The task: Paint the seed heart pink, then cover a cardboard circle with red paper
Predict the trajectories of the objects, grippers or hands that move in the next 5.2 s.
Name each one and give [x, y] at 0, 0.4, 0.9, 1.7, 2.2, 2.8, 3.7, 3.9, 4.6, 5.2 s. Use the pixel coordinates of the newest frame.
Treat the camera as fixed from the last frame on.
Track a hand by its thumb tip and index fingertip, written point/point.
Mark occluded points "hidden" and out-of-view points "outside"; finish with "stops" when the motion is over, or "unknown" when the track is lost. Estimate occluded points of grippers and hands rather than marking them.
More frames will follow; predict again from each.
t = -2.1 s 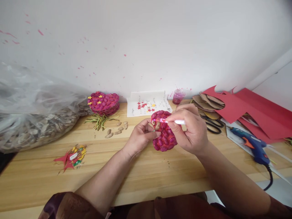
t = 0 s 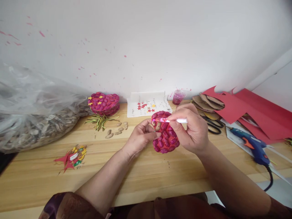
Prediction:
right hand: [171, 122]/[170, 121] [172, 122]/[170, 122] [171, 121]/[169, 121] [167, 126]/[165, 125] [167, 124]/[166, 125] [173, 118]/[171, 117] stops

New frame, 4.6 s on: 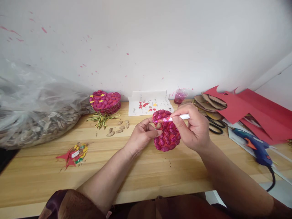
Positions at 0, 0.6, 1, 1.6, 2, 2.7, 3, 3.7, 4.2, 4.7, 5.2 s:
white-handled paintbrush: [173, 119] [173, 118] [172, 120] [172, 119] [173, 118] [170, 122] [169, 123] [170, 123] [168, 124] [171, 120] [177, 117]
right hand: [174, 118]/[173, 119] [174, 117]/[174, 118] [173, 119]/[173, 120] [173, 118]/[173, 120] [174, 117]/[173, 118] [170, 122]/[169, 123] [169, 122]/[168, 124] [169, 125]/[168, 125] [168, 124]/[168, 125] [172, 120]/[171, 122] [179, 116]/[178, 116]

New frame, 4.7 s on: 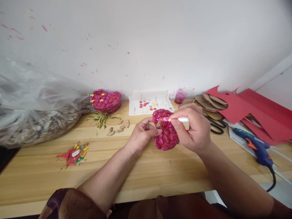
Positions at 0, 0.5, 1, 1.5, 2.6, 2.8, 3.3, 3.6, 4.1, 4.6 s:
white-handled paintbrush: [172, 119] [178, 116] [177, 118] [176, 119] [177, 119] [176, 119] [178, 118] [177, 118] [173, 122] [169, 125]
right hand: [173, 120]/[172, 122] [180, 116]/[179, 116] [178, 117]/[177, 119] [177, 118]/[177, 120] [178, 119]/[177, 120] [178, 119]/[177, 121] [178, 118]/[177, 120] [179, 118]/[177, 119] [173, 122]/[172, 124] [170, 126]/[169, 127]

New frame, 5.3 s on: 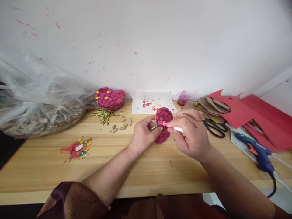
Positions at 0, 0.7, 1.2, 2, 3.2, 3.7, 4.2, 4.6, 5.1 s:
white-handled paintbrush: [170, 126] [168, 128] [172, 122] [173, 119] [175, 118] [174, 118] [177, 117] [171, 124] [174, 120]
right hand: [170, 127]/[170, 129] [169, 130]/[169, 131] [174, 122]/[173, 123] [176, 119]/[175, 119] [176, 118]/[175, 119] [176, 118]/[176, 118] [179, 116]/[178, 116] [172, 124]/[171, 125] [174, 121]/[173, 122]

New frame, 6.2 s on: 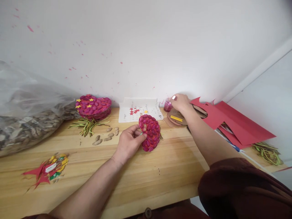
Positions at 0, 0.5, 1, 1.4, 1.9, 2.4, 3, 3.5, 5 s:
pink peanut-shell heart without stars: [150, 133] [151, 132] [151, 132] [152, 133] [155, 135] [155, 137] [155, 137] [155, 136] [151, 132]
white-handled paintbrush: [172, 100] [173, 100] [180, 103] [162, 125] [163, 125] [165, 124] [163, 127] [163, 128] [156, 140]
right hand: [169, 99]/[171, 101] [171, 99]/[172, 101] [181, 98]/[181, 102] [164, 121]/[165, 124] [165, 122]/[166, 123] [168, 122]/[167, 123] [164, 126]/[164, 126] [165, 126]/[164, 125] [158, 141]/[154, 145]

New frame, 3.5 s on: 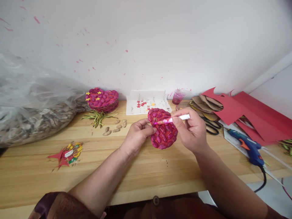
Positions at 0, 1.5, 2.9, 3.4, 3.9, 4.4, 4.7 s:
pink peanut-shell heart without stars: [163, 128] [159, 124] [159, 124] [160, 124] [160, 124] [161, 124] [162, 125]
white-handled paintbrush: [172, 120] [164, 132] [171, 123] [173, 122] [176, 120] [175, 116] [177, 116]
right hand: [174, 118]/[173, 117] [166, 133]/[162, 137] [171, 124]/[171, 125] [173, 123]/[172, 123] [174, 122]/[173, 121] [178, 116]/[177, 115] [181, 114]/[179, 114]

